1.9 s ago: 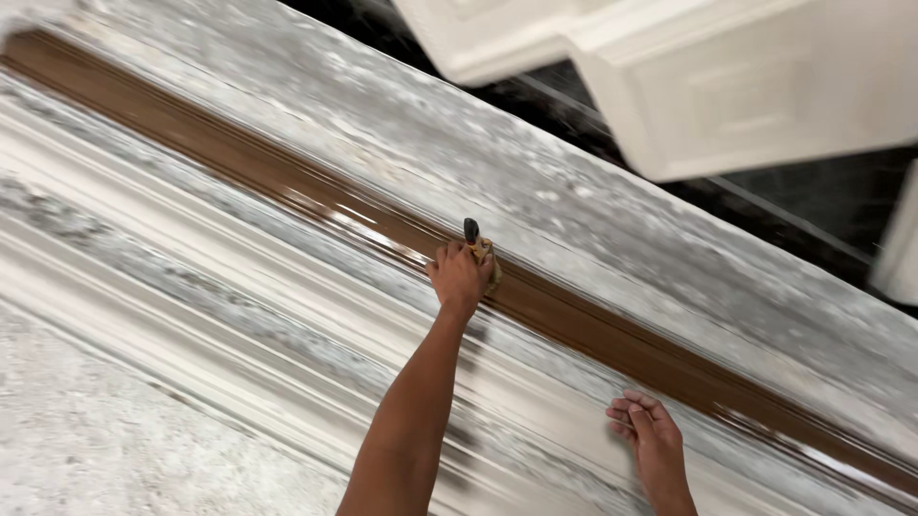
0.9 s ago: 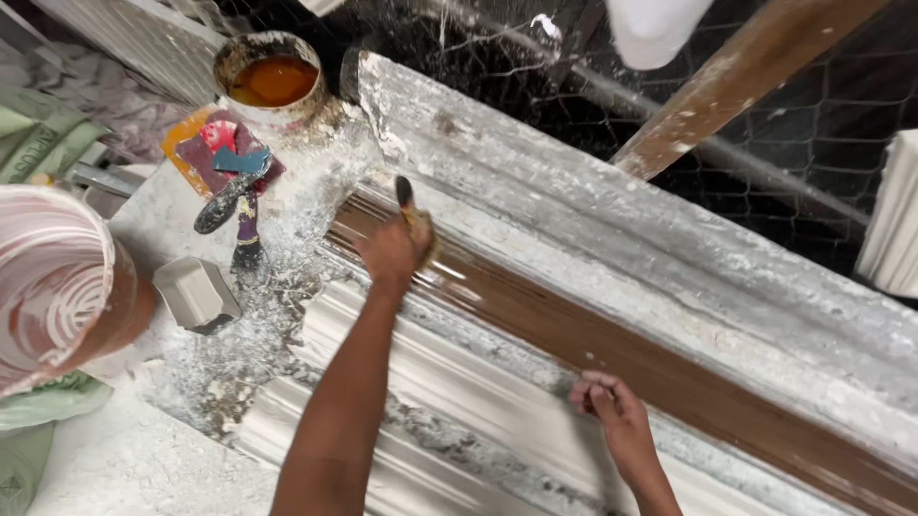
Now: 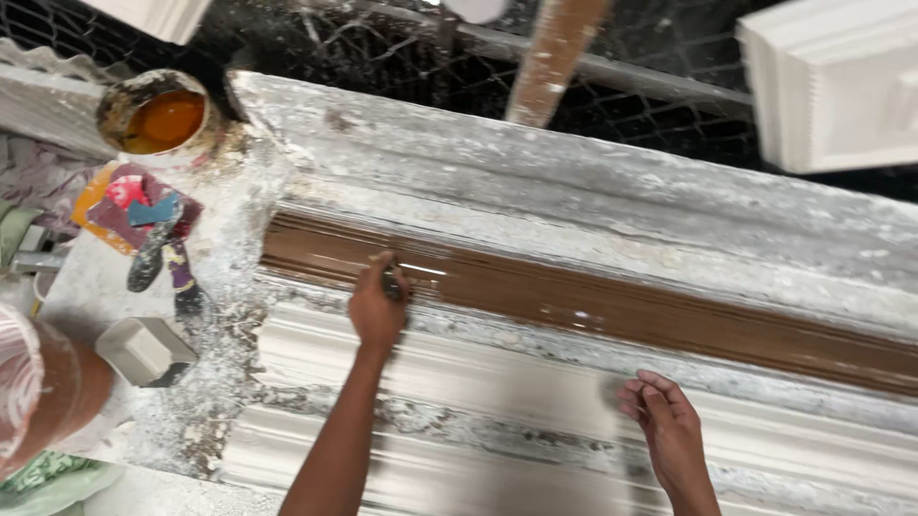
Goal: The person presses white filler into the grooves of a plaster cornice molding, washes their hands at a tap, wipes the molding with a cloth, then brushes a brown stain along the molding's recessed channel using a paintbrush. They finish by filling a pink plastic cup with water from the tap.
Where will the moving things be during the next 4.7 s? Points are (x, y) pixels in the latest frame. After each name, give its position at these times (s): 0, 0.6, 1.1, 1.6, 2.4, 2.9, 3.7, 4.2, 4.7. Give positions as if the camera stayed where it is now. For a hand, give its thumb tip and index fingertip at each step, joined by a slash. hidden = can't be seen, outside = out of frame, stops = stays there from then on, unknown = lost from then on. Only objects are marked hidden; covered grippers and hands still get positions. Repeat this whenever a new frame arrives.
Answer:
wooden paintbrush with black-tipped handle: (392, 281) (710, 321) outside outside outside outside outside outside outside
left hand: (398, 271)/(388, 256) (712, 319)/(695, 303) outside/(911, 349) outside outside outside outside outside outside
right hand: (653, 389)/(641, 375) outside outside outside outside outside (693, 496)/(671, 492) (482, 502)/(469, 504) (328, 411)/(315, 408)

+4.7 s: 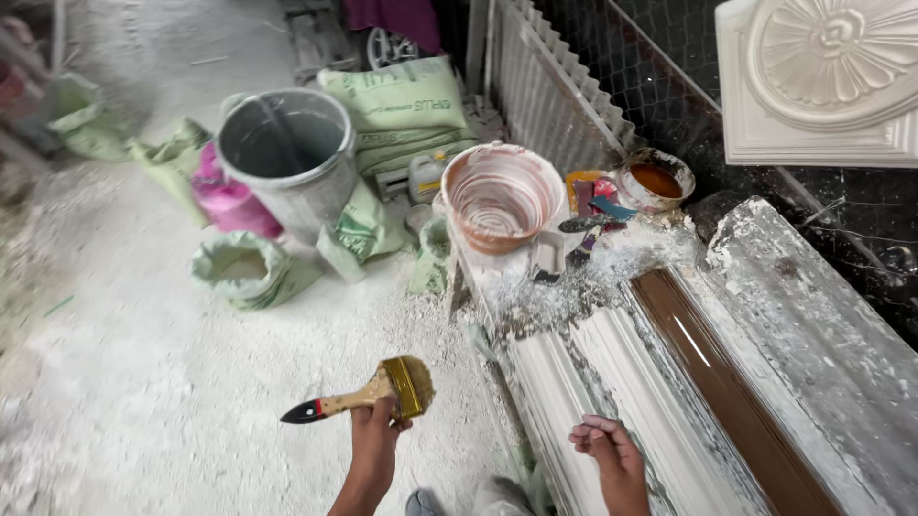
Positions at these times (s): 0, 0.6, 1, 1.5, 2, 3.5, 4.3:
wooden paintbrush with black-tipped handle: (369, 396) (520, 181) (651, 187) (693, 214) (689, 181) hidden hidden
plaster-streaked orange bucket: (502, 199) (502, 199) (502, 199) (502, 199) (516, 215) outside hidden
left hand: (388, 398)/(385, 381) (522, 201)/(524, 201) (653, 201)/(643, 203) (701, 216)/(696, 222) (555, 199)/(546, 209) outside unknown
right hand: (596, 431)/(585, 419) (653, 351)/(645, 343) (618, 432)/(621, 426) (557, 431)/(570, 430) (498, 384)/(491, 391) outside unknown

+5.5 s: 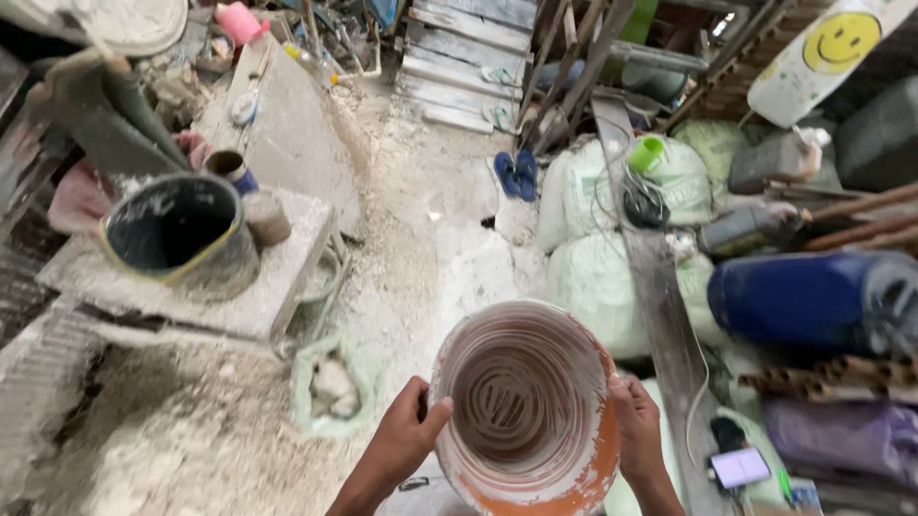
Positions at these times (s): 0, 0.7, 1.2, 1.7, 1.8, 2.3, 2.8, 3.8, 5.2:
plaster-streaked orange bucket: (524, 409) (507, 110) (482, 12) outside outside outside outside (393, 183) (386, 160)
pink plastic dipper cup: (238, 23) (238, 23) (238, 23) (238, 23) (238, 23) (238, 23) (238, 23) (238, 23) (266, 44)
left hand: (448, 402)/(433, 411) (454, 91)/(443, 101) (444, 18)/(437, 27) outside outside outside outside (402, 163)/(410, 175) (314, 94)/(297, 81)
right hand: (618, 383)/(611, 399) (569, 110)/(561, 120) outside/(528, 7) outside outside outside outside (371, 102)/(368, 113) (339, 62)/(329, 60)

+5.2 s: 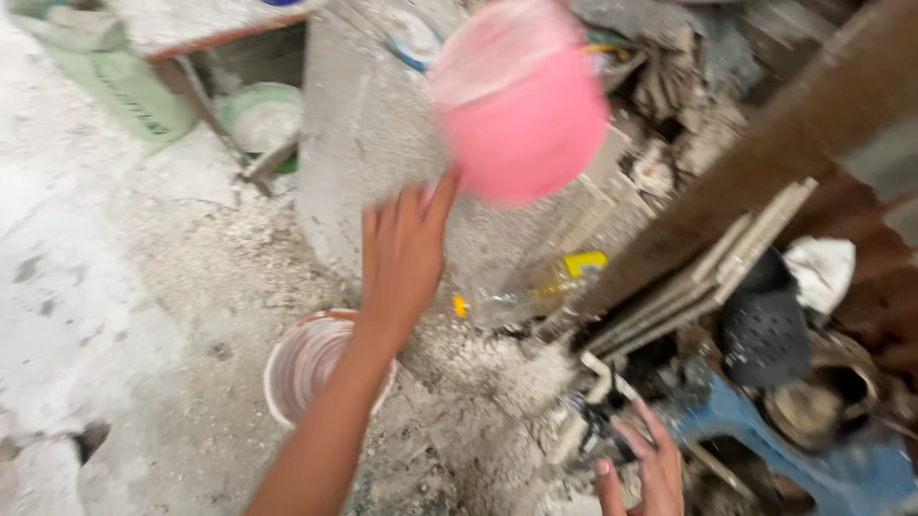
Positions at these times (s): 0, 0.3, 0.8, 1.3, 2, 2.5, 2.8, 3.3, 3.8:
pink plastic dipper cup: (518, 103) (365, 370) (538, 392) stops
metal tap handle: (620, 414) (620, 414) (592, 386) (584, 392) (589, 397) stops
left hand: (428, 230)/(448, 185) (369, 414)/(369, 412) (503, 431)/(497, 438) stops
right hand: (606, 459)/(615, 431) (602, 424)/(598, 400) (580, 385)/(598, 367) (580, 393)/(586, 379) (609, 408)/(594, 381) stops

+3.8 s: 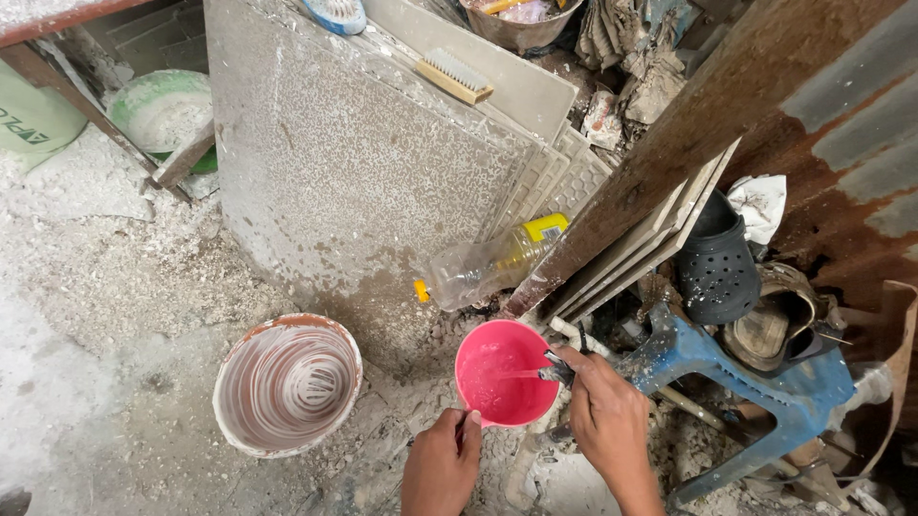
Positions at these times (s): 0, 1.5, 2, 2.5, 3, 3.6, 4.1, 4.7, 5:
pink plastic dipper cup: (508, 373) (498, 372) (497, 374) (496, 373) (489, 374) (493, 377) stops
left hand: (475, 413)/(468, 427) (480, 416)/(468, 437) (478, 417)/(468, 439) (477, 417)/(469, 442) (474, 418)/(473, 439) (478, 420)/(478, 441) stops

